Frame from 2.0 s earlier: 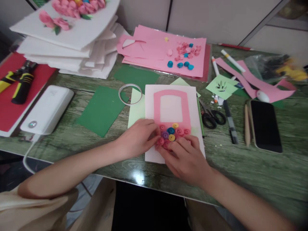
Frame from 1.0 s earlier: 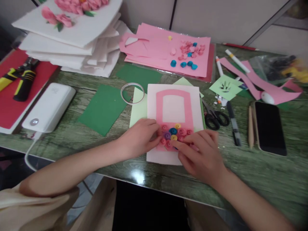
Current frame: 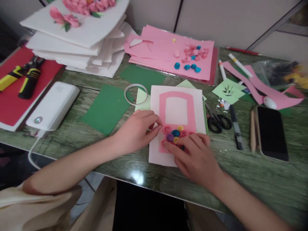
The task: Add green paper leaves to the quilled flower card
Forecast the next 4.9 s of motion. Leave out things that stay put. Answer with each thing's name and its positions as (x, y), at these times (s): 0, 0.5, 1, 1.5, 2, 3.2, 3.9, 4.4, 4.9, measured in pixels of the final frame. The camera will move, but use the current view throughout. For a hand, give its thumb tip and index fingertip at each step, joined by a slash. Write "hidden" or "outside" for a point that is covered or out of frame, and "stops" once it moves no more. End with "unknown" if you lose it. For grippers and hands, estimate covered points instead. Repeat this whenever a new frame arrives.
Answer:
left hand: (159, 127)/(161, 128) (157, 145)/(165, 145) (158, 146)/(164, 144) (157, 144)/(165, 142) (151, 128)/(163, 127) (146, 115)/(155, 111) (156, 124)/(165, 112) (157, 130)/(167, 113) (157, 131)/(166, 113)
right hand: (176, 151)/(167, 143) (206, 132)/(200, 125) (215, 130)/(209, 124) (217, 131)/(211, 125) (197, 145)/(191, 140) unknown

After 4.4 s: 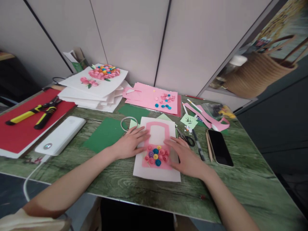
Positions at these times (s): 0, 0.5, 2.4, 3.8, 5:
dark green paper sheet: (104, 133) (104, 133) (107, 138) (106, 138) (117, 114)
left hand: (145, 149)/(151, 136) (145, 149)/(151, 136) (117, 126)/(112, 120) (111, 128)/(110, 122) (100, 108)/(95, 109)
right hand: (172, 160)/(165, 142) (169, 167)/(163, 142) (183, 139)/(182, 133) (182, 140)/(180, 134) (188, 141)/(188, 138)

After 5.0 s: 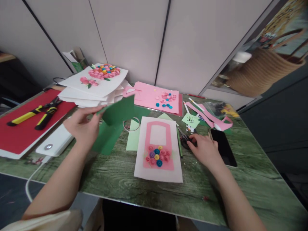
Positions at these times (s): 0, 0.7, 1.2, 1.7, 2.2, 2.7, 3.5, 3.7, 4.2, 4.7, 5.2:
dark green paper sheet: (117, 114) (141, 125) (160, 140) (170, 144) (165, 157) (165, 161) stops
left hand: (100, 109)/(94, 109) (133, 126)/(133, 116) (149, 132)/(149, 119) (164, 154)/(167, 139) (164, 157)/(164, 138) (167, 159)/(164, 136) (165, 154)/(163, 143) stops
right hand: (189, 141)/(190, 138) (192, 137)/(194, 138) (176, 151)/(173, 137) (183, 145)/(183, 147) (176, 153)/(178, 153) (174, 149)/(177, 141) (175, 151)/(178, 157) (177, 150)/(179, 154) (178, 150)/(181, 156) (179, 150)/(179, 152) (177, 150)/(179, 154)

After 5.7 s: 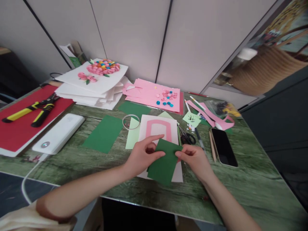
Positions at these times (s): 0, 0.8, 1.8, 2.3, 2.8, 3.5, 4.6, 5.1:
dark green paper sheet: (164, 162) (163, 159) (162, 157) (162, 157) (162, 153) (167, 147) (166, 141) (172, 158)
left hand: (164, 152)/(163, 136) (163, 151)/(161, 132) (162, 148)/(153, 126) (160, 148)/(165, 145) (160, 146)/(164, 143) (161, 149)/(165, 136) (160, 147)/(162, 131) (166, 169)/(175, 148)
right hand: (175, 152)/(180, 159) (172, 157)/(179, 164) (170, 161)/(172, 167) (170, 161)/(174, 168) (171, 159)/(175, 167) (177, 151)/(182, 160) (177, 150)/(185, 158) (182, 148)/(190, 159)

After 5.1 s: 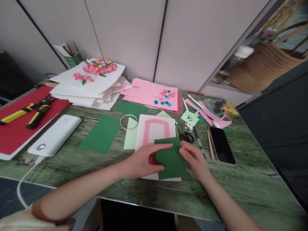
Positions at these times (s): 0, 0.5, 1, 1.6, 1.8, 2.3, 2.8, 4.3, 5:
dark green paper sheet: (169, 158) (172, 175) (172, 172) (170, 162) (169, 158) (166, 153) (167, 154) (173, 169) (169, 157)
left hand: (164, 169)/(173, 148) (163, 186)/(180, 173) (164, 185)/(181, 166) (163, 174)/(176, 153) (164, 171)/(174, 149) (162, 164)/(170, 143) (162, 166)/(171, 146) (164, 182)/(178, 156) (163, 168)/(172, 144)
right hand: (179, 148)/(187, 158) (183, 149)/(188, 161) (182, 151)/(190, 164) (178, 150)/(186, 162) (178, 150)/(187, 163) (179, 150)/(186, 163) (182, 149)/(187, 162) (183, 151)/(189, 164) (180, 154)/(188, 165)

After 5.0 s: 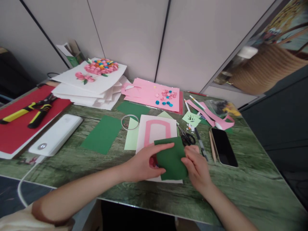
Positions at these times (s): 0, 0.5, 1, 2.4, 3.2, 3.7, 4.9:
dark green paper sheet: (171, 158) (162, 142) (163, 147) (165, 166) (166, 164) (167, 163) (167, 167)
left hand: (164, 170)/(174, 146) (159, 150)/(162, 134) (161, 149)/(163, 139) (166, 159)/(168, 154) (165, 157)/(167, 153) (165, 158)/(165, 154) (165, 160)/(168, 157)
right hand: (182, 156)/(190, 167) (186, 139)/(189, 137) (181, 146)/(182, 139) (174, 158)/(175, 157) (175, 158)/(175, 158) (176, 157)/(176, 157) (174, 161)/(174, 161)

